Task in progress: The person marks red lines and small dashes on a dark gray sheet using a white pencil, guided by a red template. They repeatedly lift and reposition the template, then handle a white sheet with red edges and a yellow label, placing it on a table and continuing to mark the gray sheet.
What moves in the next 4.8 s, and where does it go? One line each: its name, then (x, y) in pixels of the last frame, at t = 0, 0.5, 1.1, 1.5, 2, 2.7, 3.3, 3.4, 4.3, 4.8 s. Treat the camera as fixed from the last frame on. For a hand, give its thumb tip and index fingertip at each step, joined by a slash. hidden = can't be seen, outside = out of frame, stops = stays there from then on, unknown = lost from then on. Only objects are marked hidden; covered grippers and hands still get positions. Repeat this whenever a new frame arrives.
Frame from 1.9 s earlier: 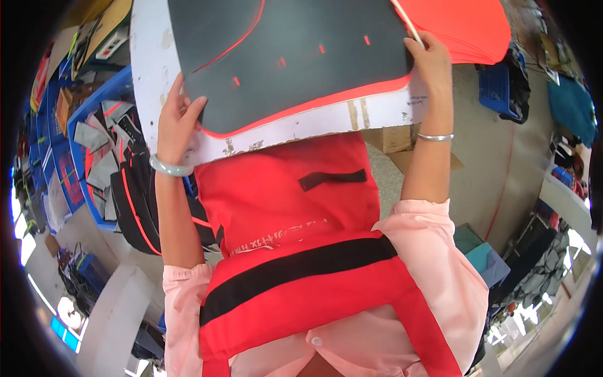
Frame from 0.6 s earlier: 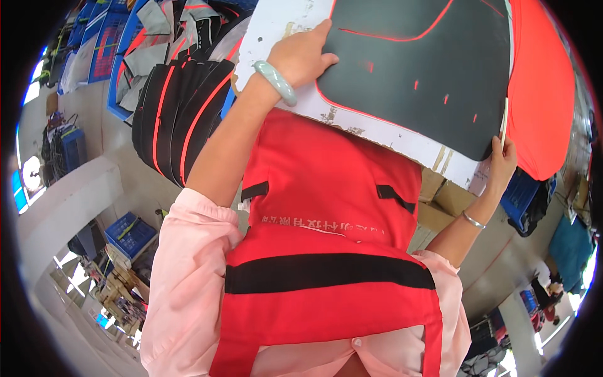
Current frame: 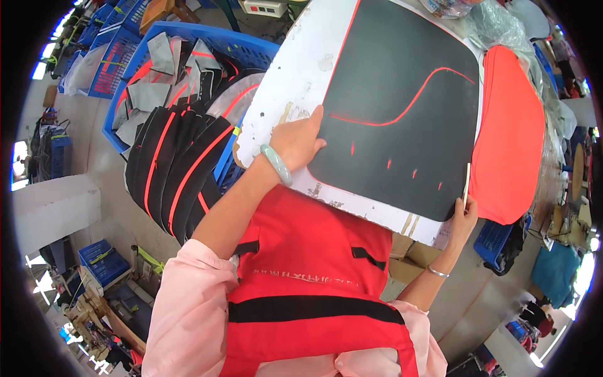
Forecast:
dark gray slotted template sheet: (405, 104) (404, 110) (400, 128) (400, 128) (400, 128) (400, 128) (400, 128) (400, 128) (402, 112) (371, 103)
white pencil: (466, 186) (465, 186) (446, 196) (446, 193) (417, 192) (381, 180) (468, 207) (467, 206) (470, 168) (465, 159)
left hand: (322, 145)/(318, 110) (319, 143)/(315, 107) (330, 177)/(337, 152) (332, 187)/(335, 164) (332, 187)/(336, 165) (335, 189)/(338, 166) (329, 185)/(334, 164) (329, 186)/(334, 163) (307, 99)/(310, 92) (302, 81)/(307, 74)
right hand: (460, 199)/(462, 196) (459, 199)/(463, 195) (428, 177)/(424, 178) (424, 178)/(421, 178) (396, 171)/(395, 169) (359, 157)/(360, 157) (454, 189)/(449, 190) (452, 188)/(447, 188) (465, 184)/(463, 183) (462, 174)/(466, 174)

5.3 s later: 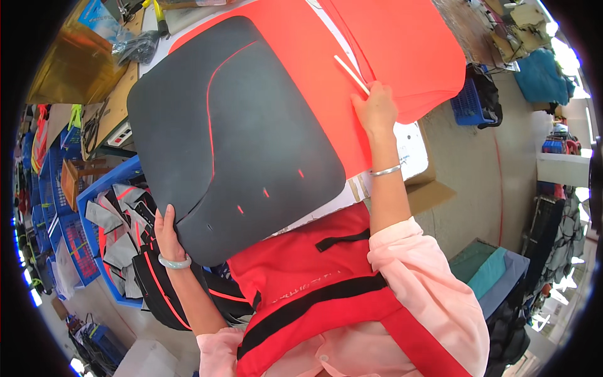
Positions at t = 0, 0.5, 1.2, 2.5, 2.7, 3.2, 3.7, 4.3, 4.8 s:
dark gray slotted template sheet: (231, 141) (230, 138) (222, 138) (277, 123) (283, 129) (290, 133) (293, 140) (295, 143) (293, 123)
white pencil: (352, 75) (345, 68) outside (369, 95) (379, 90) (386, 88) (385, 88) (388, 90) (390, 84)
red fabric panel: (306, 80) (308, 68) (336, 68) (408, 73) stops
left hand: (169, 206)/(170, 195) (174, 207)/(166, 193) (176, 213)/(160, 199) (202, 174)/(181, 157) (211, 159)/(191, 138) (220, 160)/(198, 137) (216, 161)/(201, 137) (221, 164)/(207, 129) (226, 160)/(211, 130)
right hand: (355, 96)/(371, 89) (356, 82)/(364, 80) (398, 6)/(399, 9) (379, 112)/(379, 111) (384, 108)/(384, 110) (383, 105)/(390, 104) (384, 107)/(392, 103) (385, 108)/(393, 104) (389, 106)/(398, 103)

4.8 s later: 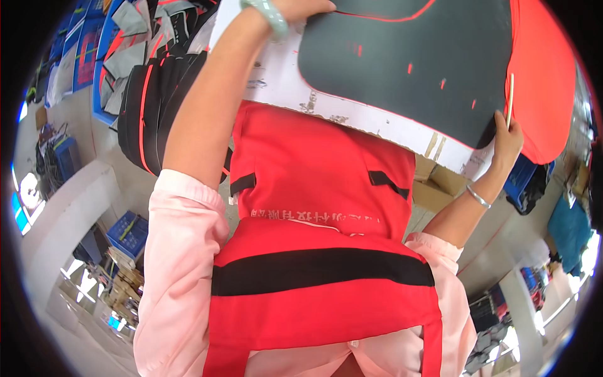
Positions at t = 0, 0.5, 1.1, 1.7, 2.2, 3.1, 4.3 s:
dark gray slotted template sheet: (415, 40) (420, 26) (419, 9) (421, 15) (426, 13) (410, 8) (390, 32)
white pencil: (511, 99) (510, 102) (505, 103) (507, 104) (539, 140) (493, 143) (494, 112)
left hand: (335, 7)/outside (331, 11)/outside (330, 18)/outside (333, 18)/outside (323, 14)/outside (323, 91)/(335, 36) (242, 27)/(252, 20)
right hand: (497, 112)/(501, 118) (496, 115)/(500, 123) (496, 116)/(499, 123) (497, 117)/(500, 122) (517, 129)/(508, 121) (493, 120)/(486, 108) (483, 124)/(480, 122)

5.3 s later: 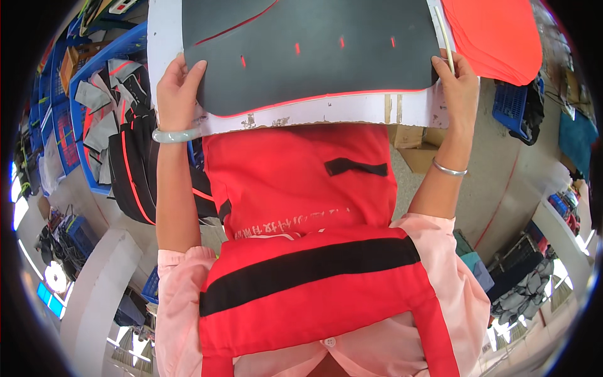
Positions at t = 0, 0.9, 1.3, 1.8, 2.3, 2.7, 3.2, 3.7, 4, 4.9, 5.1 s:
dark gray slotted template sheet: (311, 30) (311, 36) (311, 27) (305, 14) (309, 16) (309, 30) (304, 21) outside outside (302, 5) (302, 5)
white pencil: (445, 40) (442, 39) (446, 41) (448, 37) (451, 41) (443, 39) (436, 45) (424, 30) (422, 31) (442, 60) (440, 58)
left hand: (202, 62)/(201, 53) (205, 63)/(199, 56) (212, 63)/(200, 57) (216, 65)/(201, 56) (218, 61)/(200, 57) (210, 66)/(194, 52) (201, 68)/(185, 56) (199, 65)/(184, 54) (199, 65)/(179, 50) (264, 110)/(248, 68) (263, 110)/(248, 68)
right hand: (436, 58)/(441, 54) (436, 61)/(440, 63) (440, 62)/(443, 65) (442, 61)/(444, 64) (441, 62)/(445, 65) (436, 62)/(443, 65) (430, 59)/(433, 59) (423, 54)/(426, 53) (419, 58)/(429, 57) (414, 41)/(408, 47) (411, 40)/(408, 48)

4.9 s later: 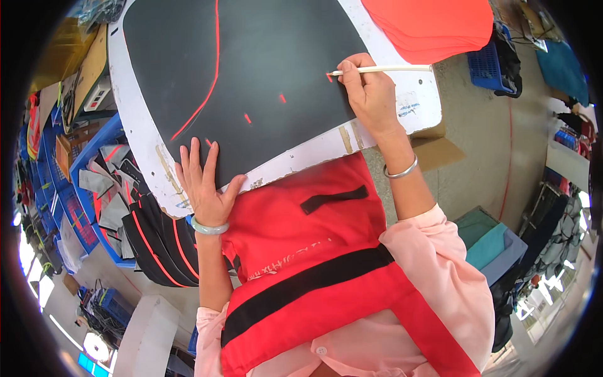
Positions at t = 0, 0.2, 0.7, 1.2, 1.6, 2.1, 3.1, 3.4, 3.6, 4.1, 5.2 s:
dark gray slotted template sheet: (240, 61) (240, 61) (240, 61) (240, 61) (240, 61) (240, 61) (250, 48) (238, 49) (235, 50) (216, 52) (209, 52)
white pencil: (382, 69) (379, 68) (334, 93) (323, 120) (299, 136) (251, 148) (379, 15) (375, 10) (342, 10) (274, 13) (314, 7)
left hand: (243, 174)/(216, 143) (242, 174)/(216, 144) (243, 173)/(217, 144) (245, 173)/(219, 143) (247, 173)/(221, 143) (241, 178)/(217, 166) (157, 165)/(161, 146) (159, 148)/(160, 132) (166, 132)/(167, 120) (157, 136)/(141, 122) (298, 107)/(289, 69)
right hand: (347, 63)/(346, 70) (345, 64)/(346, 72) (297, 94)/(297, 94) (284, 113)/(281, 108) (266, 122)/(262, 119) (222, 147)/(218, 143) (386, 41)/(379, 38) (376, 32)/(381, 39) (352, 36)/(359, 22) (308, 44)/(313, 11) (337, 33)/(335, 34)

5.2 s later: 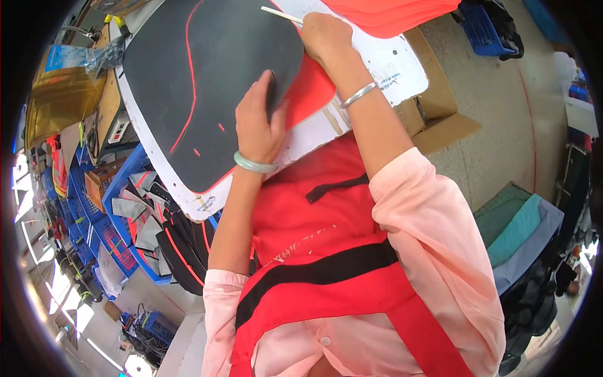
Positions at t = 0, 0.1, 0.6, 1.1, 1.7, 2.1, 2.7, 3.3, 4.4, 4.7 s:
dark gray slotted template sheet: (207, 75) (206, 78) (190, 83) (157, 83) (161, 78) (176, 63) (231, 36) (231, 36) (232, 50) (237, 26)
white pencil: (282, 15) (279, 11) (259, 9) (256, 10) (228, 24) outside outside outside (334, 19) outside
red fabric panel: (306, 90) (306, 90) (306, 90) (234, 72) (218, 62) outside outside outside hidden hidden
left hand: (286, 104)/(268, 74) (276, 103)/(256, 74) (244, 109)/(218, 87) (156, 147)/(135, 134) (156, 155)/(138, 141) (214, 151)/(200, 128) (322, 133)/(338, 108) (330, 120)/(343, 95) outside (257, 308)/(296, 302)
right hand: (308, 32)/(308, 34) (304, 32)/(305, 33) (281, 35)/(288, 34) (278, 27)/(283, 22) (255, 27)/(260, 28) outside outside outside (336, 38)/(359, 31) outside

